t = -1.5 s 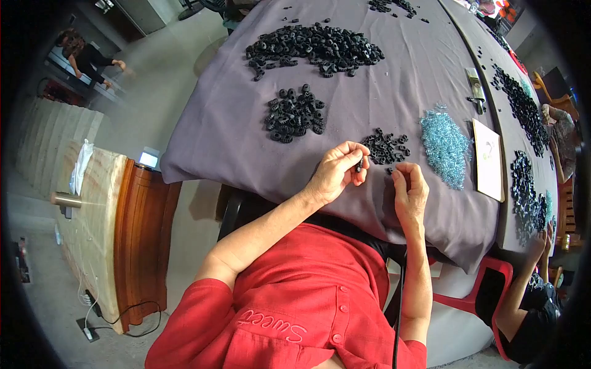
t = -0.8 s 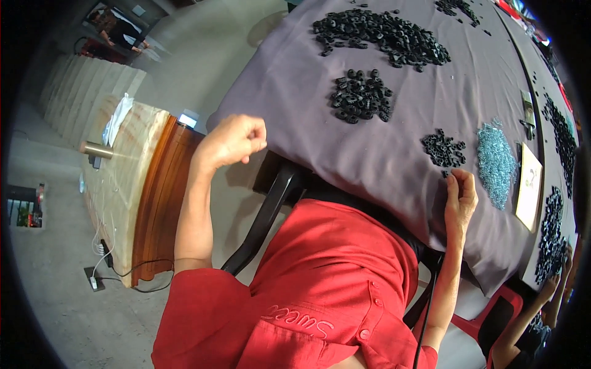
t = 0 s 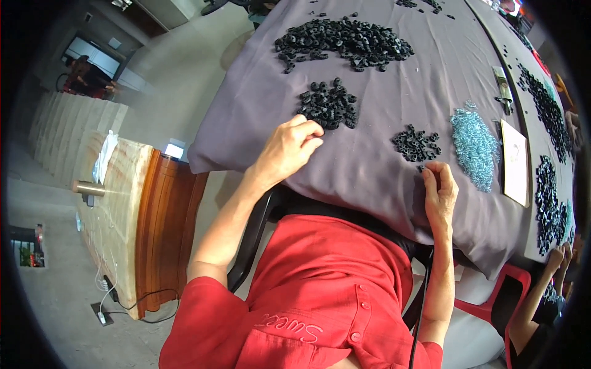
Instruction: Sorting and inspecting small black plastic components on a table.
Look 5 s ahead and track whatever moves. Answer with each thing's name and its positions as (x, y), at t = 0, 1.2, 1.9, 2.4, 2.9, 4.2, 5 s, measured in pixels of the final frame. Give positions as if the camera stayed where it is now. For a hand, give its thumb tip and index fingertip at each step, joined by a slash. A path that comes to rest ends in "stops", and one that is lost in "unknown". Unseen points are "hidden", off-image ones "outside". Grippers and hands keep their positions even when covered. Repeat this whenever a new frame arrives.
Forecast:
black oval plastic component: hidden (396, 158) (407, 170) (409, 173) (409, 170) stops
left hand: (319, 140)/(318, 135) (394, 161)/(397, 154) (404, 176)/(410, 167) (406, 176)/(412, 169) (406, 174)/(413, 168) (407, 173)/(411, 168) (405, 168)/(410, 163)
right hand: (427, 171)/(429, 168) (435, 172)/(435, 166) (426, 173)/(430, 170) (425, 170)/(427, 170) (431, 174)/(428, 166) (443, 168)/(444, 160) (435, 168)/(437, 159)

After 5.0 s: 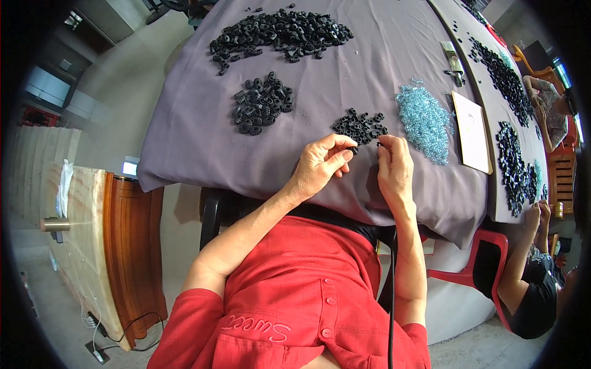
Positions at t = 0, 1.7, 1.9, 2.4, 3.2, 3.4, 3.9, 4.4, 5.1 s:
left hand: (350, 153)/(354, 147) (349, 154)/(350, 150) (348, 152)/(350, 148) (343, 145)/(347, 143) (346, 150)/(347, 149) (346, 149)/(345, 136) (348, 155)/(352, 141) (346, 156)/(350, 140) (341, 153)/(349, 147)
right hand: (383, 148)/(383, 139) (356, 161)/(362, 160) (355, 160)/(362, 161) (353, 159)/(356, 150) (348, 164)/(355, 153) (344, 168)/(350, 147) (340, 171)/(350, 152) (338, 169)/(349, 150) (398, 153)/(398, 147)

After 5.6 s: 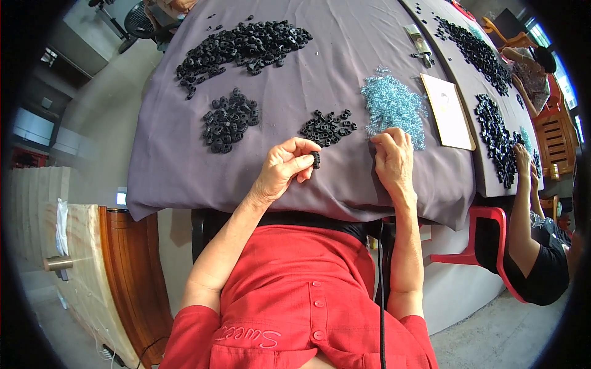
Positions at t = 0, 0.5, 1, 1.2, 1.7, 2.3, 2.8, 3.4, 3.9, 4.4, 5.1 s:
left hand: (311, 156)/(317, 149) (308, 154)/(313, 148) (307, 152)/(310, 147) (305, 152)/(309, 147) (308, 153)/(307, 150) (357, 148)/(356, 146) (352, 141)/(350, 149) (351, 134)/(346, 150) (257, 172)/(264, 168) (188, 217)/(184, 215) (231, 151)/(225, 148)
right hand: (380, 147)/(376, 139) (375, 144)/(374, 138) (380, 146)/(385, 142) (381, 145)/(379, 137) (380, 144)/(383, 139) (364, 153)/(364, 147) (361, 150)/(363, 144) (364, 147)/(368, 137) (367, 144)/(367, 143) (369, 143)/(368, 141) (364, 147)/(364, 143)

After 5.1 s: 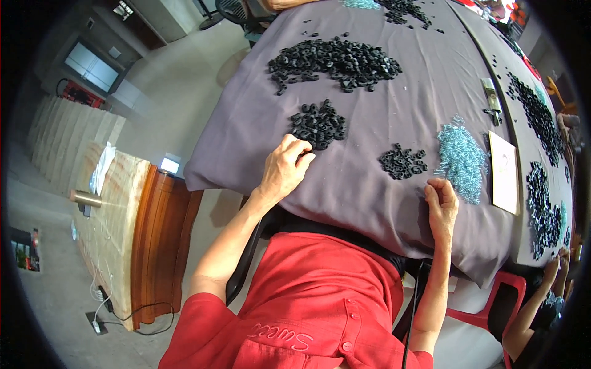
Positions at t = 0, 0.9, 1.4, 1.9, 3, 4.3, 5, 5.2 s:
black oval plastic component: hidden hidden hidden hidden (385, 168) (399, 176) stops
left hand: (310, 157)/(306, 152) (307, 155)/(306, 147) (307, 155)/(305, 147) (305, 152)/(304, 146) (381, 172)/(386, 168) (397, 181)/(403, 174) (395, 175)/(400, 171) (395, 176)/(400, 172)
right hand: (428, 188)/(429, 184) (421, 185)/(424, 182) (421, 185)/(424, 182) (421, 186)/(424, 181) (426, 170)/(424, 178) (412, 185)/(414, 178) (434, 185)/(437, 172) (449, 182)/(450, 178)

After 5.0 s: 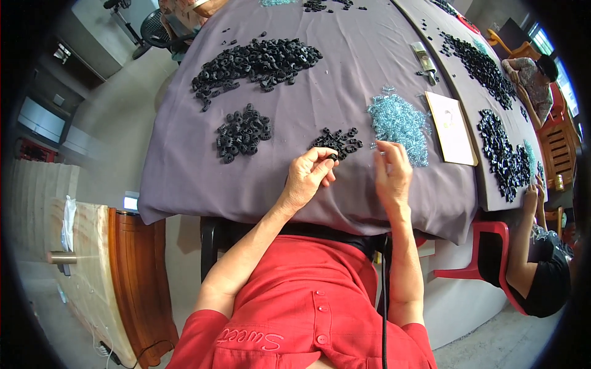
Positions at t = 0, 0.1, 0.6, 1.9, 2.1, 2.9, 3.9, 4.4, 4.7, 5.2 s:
black oval plastic component: (332, 157) (332, 157) (335, 158) (336, 162) (337, 162) (335, 162) (331, 164) (332, 168) (334, 172) (332, 173)
left hand: (330, 160)/(335, 155) (331, 160)/(335, 156) (333, 162)/(337, 157) (331, 161)/(333, 157) (333, 161)/(336, 157) (330, 159)/(334, 156) (329, 158)/(335, 154) (329, 158)/(327, 142) (331, 165)/(334, 150) (331, 167)/(332, 156)
right hand: (374, 159)/(373, 146) (389, 152)/(390, 148) (363, 146)/(363, 140) (345, 165)/(344, 160) (345, 166)/(345, 162) (342, 165)/(340, 176) (335, 170)/(337, 177) (322, 184)/(329, 155) (321, 185)/(330, 159) (318, 186)/(331, 167)

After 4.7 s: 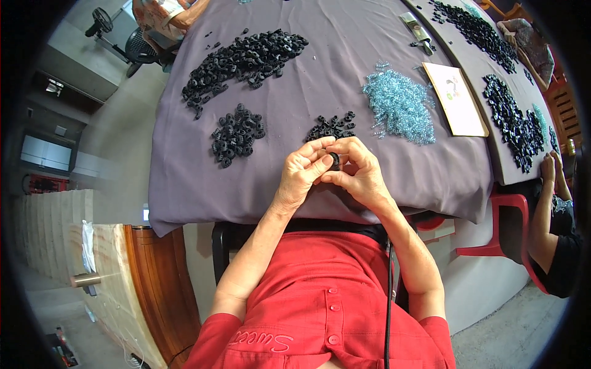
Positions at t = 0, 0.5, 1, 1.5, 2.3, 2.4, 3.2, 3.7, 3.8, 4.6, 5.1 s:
black oval plastic component: (334, 161) (333, 163) (326, 157) (328, 159) (194, 234) (194, 238) hidden hidden hidden hidden hidden
small blue metal spring: hidden hidden hidden hidden hidden hidden (374, 137) (367, 149) (364, 149) hidden hidden
left hand: (330, 154)/(333, 138) (331, 156)/(331, 145) (320, 151)/(324, 143) (321, 153)/(328, 147) (192, 226)/(197, 223) (193, 230)/(197, 228) (262, 202)/(262, 202) (360, 151)/(361, 149) (357, 146)/(358, 149) (356, 145)/(357, 156) (262, 148)/(258, 142)
right hand: (322, 177)/(329, 148) (320, 178)/(331, 156) (332, 170)/(337, 143) (381, 135)/(381, 132) (391, 132)/(390, 128) (391, 132)/(390, 128) (372, 143)/(375, 131) (367, 153)/(368, 139) (368, 153)/(368, 139) (363, 152)/(363, 147) (366, 148)/(367, 144)

